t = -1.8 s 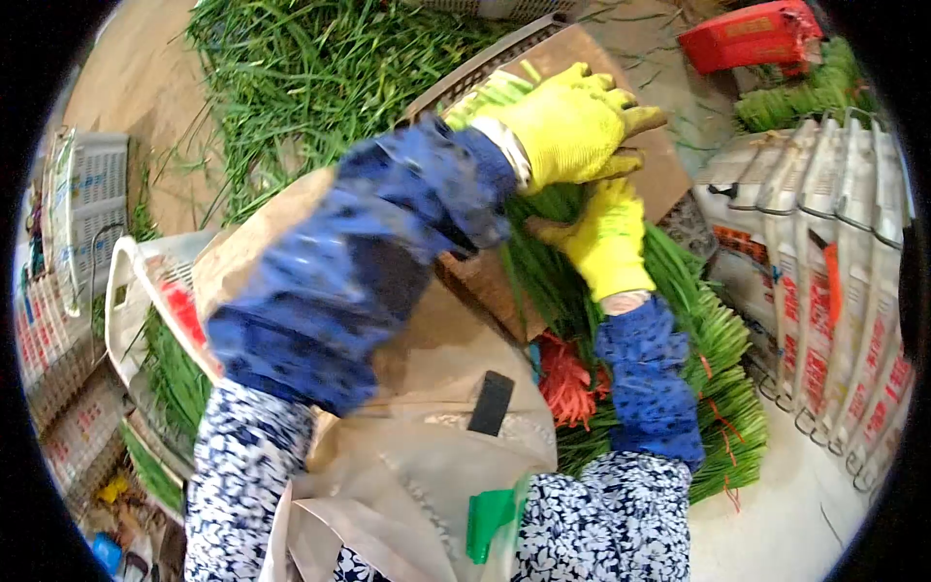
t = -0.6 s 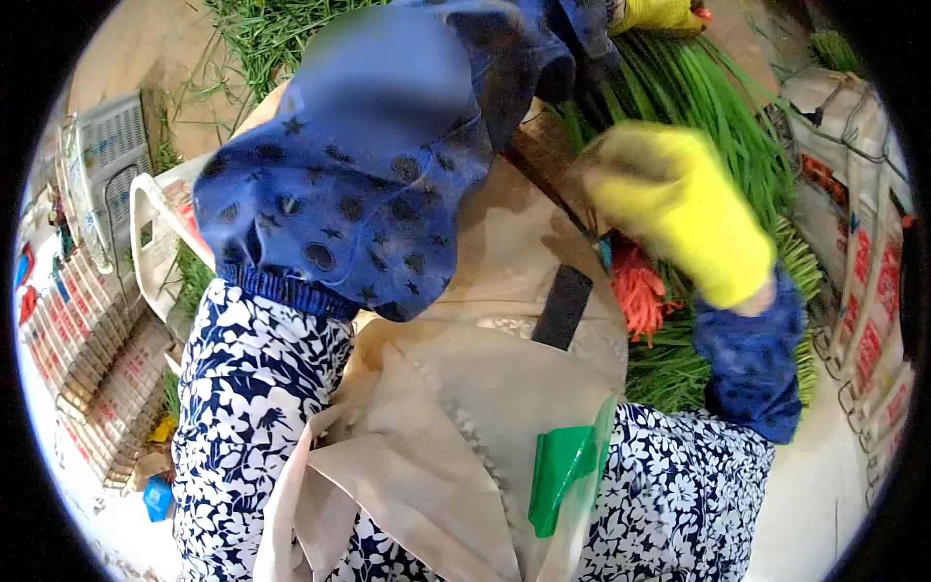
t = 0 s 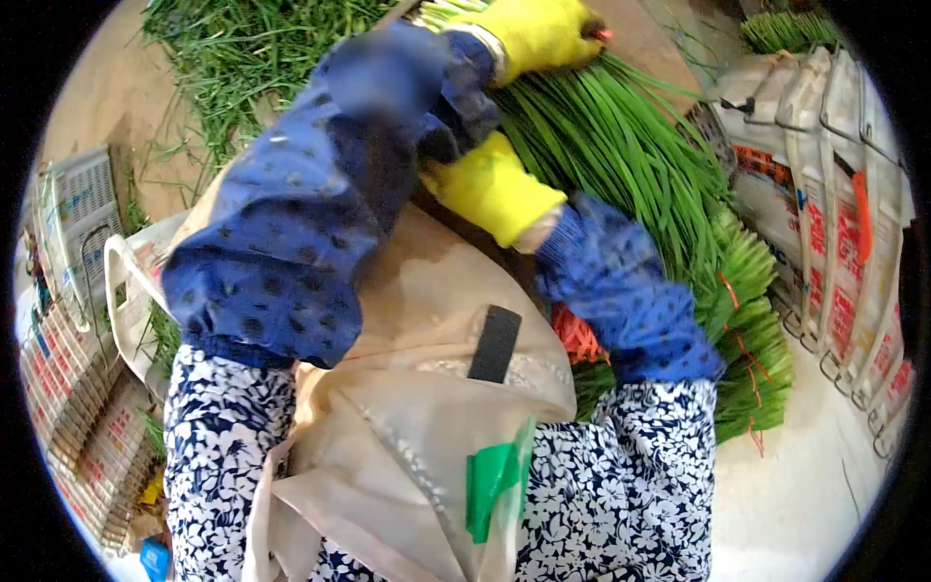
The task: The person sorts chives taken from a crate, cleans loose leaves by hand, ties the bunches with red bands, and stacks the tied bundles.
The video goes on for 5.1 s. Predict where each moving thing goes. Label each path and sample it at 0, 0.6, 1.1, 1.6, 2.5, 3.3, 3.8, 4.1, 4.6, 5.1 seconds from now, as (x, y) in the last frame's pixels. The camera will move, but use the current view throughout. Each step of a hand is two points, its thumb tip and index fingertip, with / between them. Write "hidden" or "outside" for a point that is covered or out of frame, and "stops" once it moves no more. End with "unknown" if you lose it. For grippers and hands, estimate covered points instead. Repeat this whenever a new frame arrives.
bunch of green chives: (611, 145) (620, 134) (558, 119) (561, 157) (558, 160) (554, 151) (542, 155) (529, 152) (553, 155) (596, 167)
red plastic tie: (604, 35) (508, 121) (526, 149) (538, 122) (532, 120) (524, 129) (517, 122) (495, 133) (498, 127) (481, 158)
left hand: (598, 49)/(589, 36) (583, 54)/(577, 40) (589, 55)/(560, 44) (575, 55)/(555, 42) (566, 54)/(554, 41) (575, 39)/(559, 29) (549, 47)/(550, 43) (534, 51)/(532, 43) (526, 39)/(517, 32) (499, 82)/(490, 62)
right hand: (413, 167)/(411, 134) (517, 130)/(530, 88) (557, 113)/(579, 69) (551, 68)/(585, 39) (552, 55)/(553, 53) (541, 54)/(577, 24) (593, 59)/(610, 17) (563, 108)/(559, 57) (669, 86)/(644, 49) (495, 152)/(502, 80)

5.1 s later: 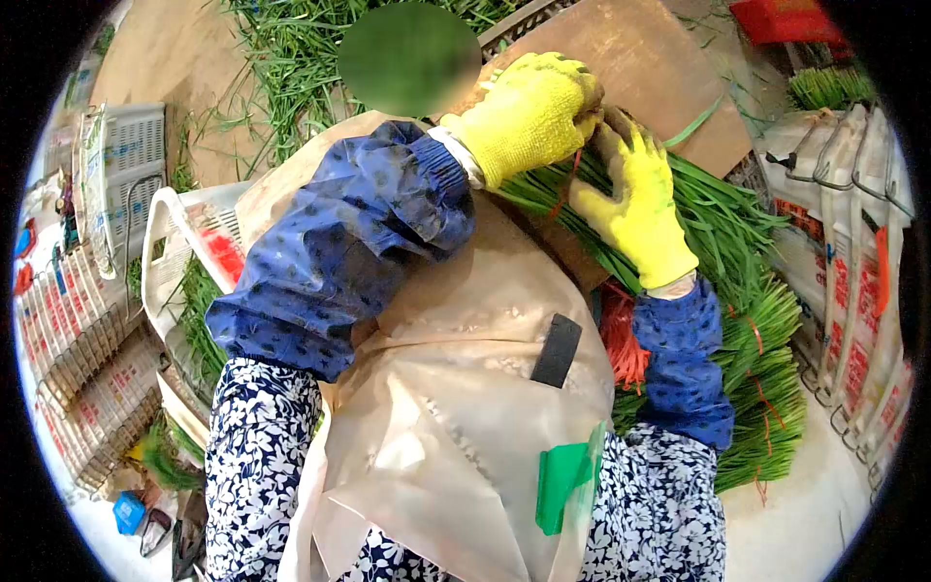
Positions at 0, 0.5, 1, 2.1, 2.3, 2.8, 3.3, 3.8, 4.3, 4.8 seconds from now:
bunch of green chives: (662, 204) (591, 209) (588, 210) (590, 178) (578, 163) (563, 169) (570, 193) (557, 177) (586, 172) (626, 186)
red plastic tie: (569, 182) (550, 196) (552, 195) (561, 157) (537, 149) (533, 154) (522, 184) (531, 168) (533, 176) (625, 82)
left hand: (593, 119)/(586, 100) (564, 124)/(563, 118) (559, 138)/(559, 129) (568, 49)/(562, 39) (544, 6)/(541, 1) (540, 71)/(541, 63) (562, 133)/(580, 110) (553, 87)/(538, 67) (496, 154)/(552, 70) (553, 161)/(579, 115)
right hand: (579, 179)/(593, 118) (564, 170)/(567, 133) (566, 175)/(577, 140) (567, 111)/(567, 101) (553, 98)/(556, 91) (558, 96)/(559, 83) (558, 134)/(554, 99) (549, 112)/(556, 91) (567, 162)/(568, 154) (597, 108)/(575, 113)

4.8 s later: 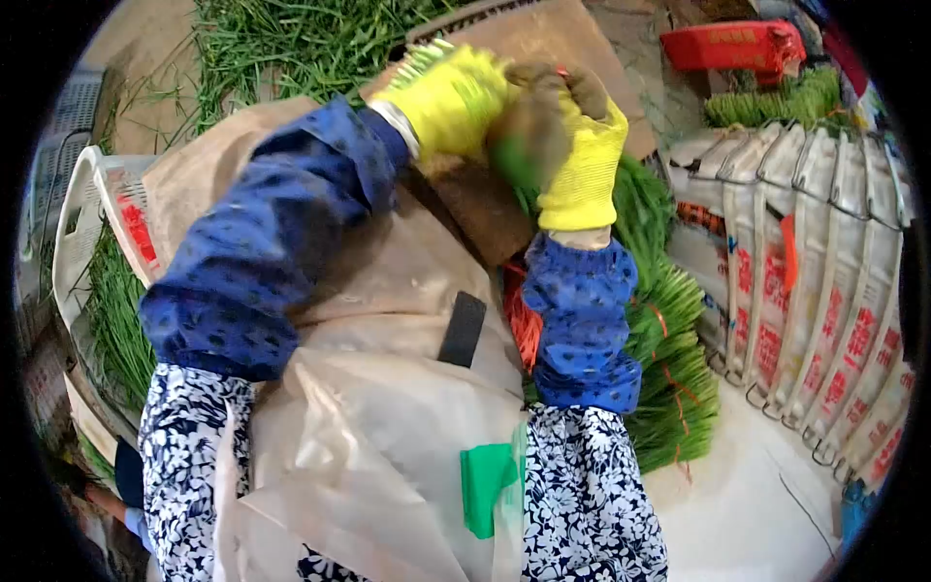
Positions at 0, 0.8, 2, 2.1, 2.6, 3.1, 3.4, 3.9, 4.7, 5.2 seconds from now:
bunch of green chives: (545, 160) (597, 137) (526, 110) (536, 117) (515, 89) (592, 92) (590, 123) (563, 135) (494, 106) (470, 103)
red plastic tie: (561, 73) hidden (469, 115) (470, 131) (479, 69) (566, 37) (535, 72) (489, 130) (447, 101) (462, 85)
left hand: (481, 143)/(510, 106) (506, 153)/(550, 69) (535, 67)/outside (501, 109)/outside (454, 124)/(489, 34) (481, 99)/(494, 45) (451, 82)/(466, 45) (446, 97)/(487, 53) (430, 209)/(466, 156) (436, 142)/(425, 111)
right hand: (537, 88)/(518, 91) (517, 162)/(517, 155) (507, 175)/(507, 161) (525, 174)/(522, 161) (573, 6)/(535, 10) (544, 32)/(523, 39) (516, 57)/(501, 62) (525, 107)/(507, 112) (639, 102)/(614, 70) (466, 95)/(500, 44)

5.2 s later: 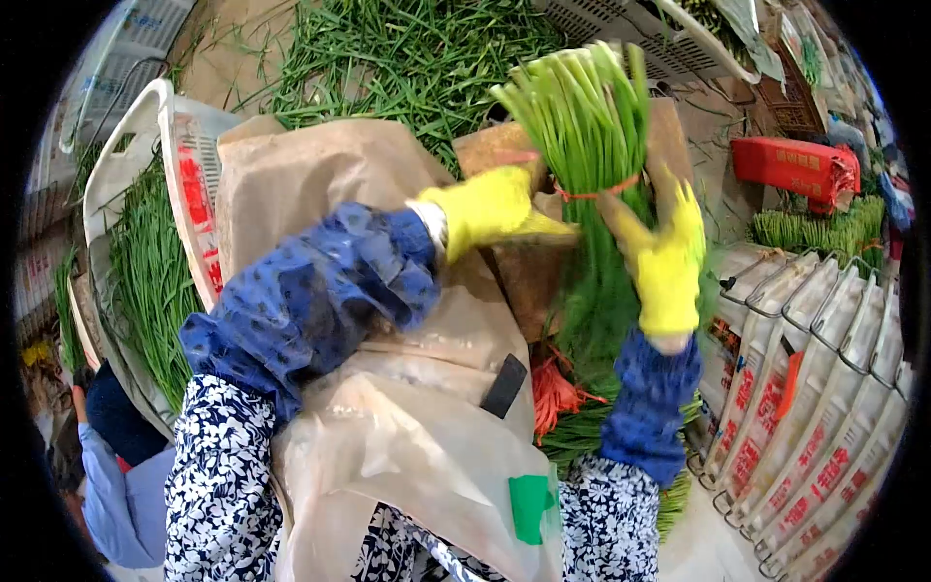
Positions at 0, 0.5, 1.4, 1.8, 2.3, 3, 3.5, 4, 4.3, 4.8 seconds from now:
bunch of green chives: (599, 211) (575, 231) (594, 245) (662, 533) (615, 436) (634, 411) stops
red plastic tie: (599, 192) (557, 173) (591, 197) (699, 505) (657, 401) stops
red plastic tie: hidden hidden hidden hidden hidden hidden hidden (557, 326) (561, 316) (621, 349)
left hand: (554, 231)/(545, 190) (504, 165)/(610, 112) (520, 55)/(503, 56) outside/(426, 7) (380, 16)/(381, 22) (360, 30)/(362, 24) (363, 16)/(371, 15) (358, 18)/(366, 14) (387, 20)/(392, 16) (458, 4)/outside
right hand: (599, 202)/(640, 164) (535, 231)/(596, 166) (567, 227)/(634, 175) (691, 506)/(714, 484) (637, 432)/(658, 463) (673, 422)/(687, 441) (563, 445)/(582, 428) (562, 351)/(581, 337) (577, 336)/(580, 335) (705, 345)/(686, 337)

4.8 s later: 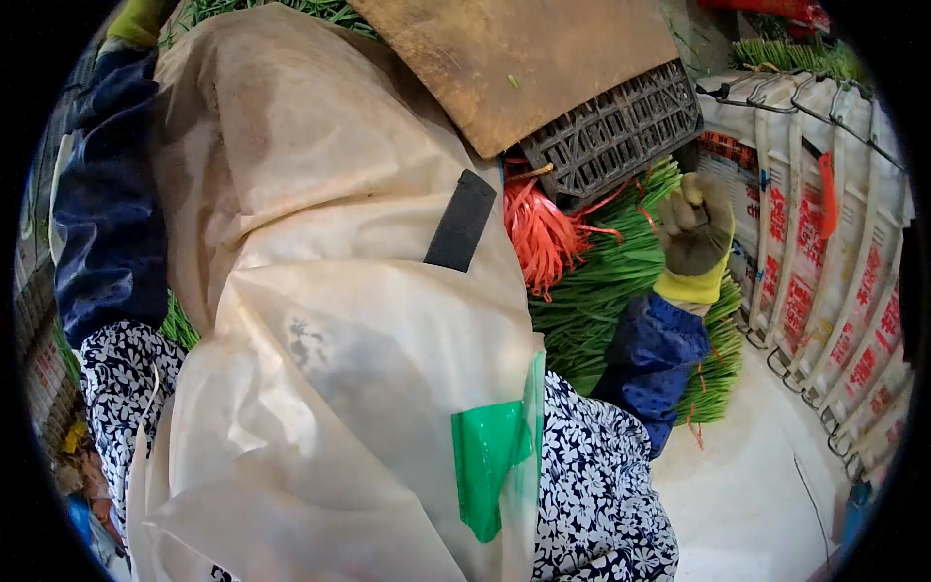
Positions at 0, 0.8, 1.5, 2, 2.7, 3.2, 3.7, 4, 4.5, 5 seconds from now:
red plastic tie: (608, 198) (607, 234) outside (481, 2) hidden hidden hidden hidden hidden hidden
bunch of green chives: hidden hidden hidden hidden hidden hidden (139, 324) (137, 318) (133, 333) (80, 285)
left hand: outside outside (98, 95)/(105, 67) (85, 320)/(78, 309) (175, 378)/(161, 390) (177, 385)/(164, 411) (174, 392)/(160, 415) (175, 390)/(160, 412) (182, 389)/(168, 405) (172, 318)/(136, 345)
right hand: (716, 181)/(690, 174) (623, 241)/(621, 238) (584, 16)/(576, 2) (528, 15)/outside (140, 237)/(99, 264) (174, 337)/(143, 373) (193, 339)/(177, 359) (190, 343)/(177, 360) (169, 336)/(159, 354) (81, 288)/(70, 284)

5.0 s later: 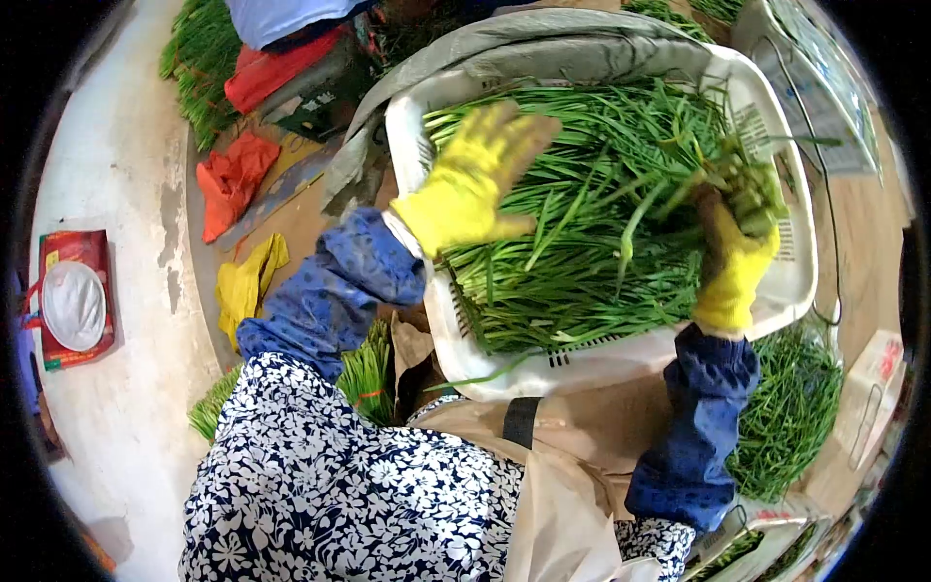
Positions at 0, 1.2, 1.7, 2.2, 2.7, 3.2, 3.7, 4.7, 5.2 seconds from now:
bunch of green chives: (706, 182) (686, 431) (688, 477) (711, 451) (713, 465) (720, 450) (689, 432) (661, 388) (680, 402)
left hand: (526, 220)/(538, 122) (661, 459)/(659, 411) (640, 528)/(659, 460) (645, 514)/(651, 492) (645, 541)/(668, 525) (643, 512)/(660, 473) (606, 485)/(624, 454) (563, 434)/(591, 386) (586, 462)/(619, 414)
right hand: (703, 186)/(723, 163) (754, 421)/(760, 392) (669, 539)/(668, 523) (649, 488)/(663, 471) (662, 478)/(674, 463) (733, 496)/(734, 481) (762, 445)/(766, 441) (691, 477)/(723, 466) (751, 458)/(762, 440)

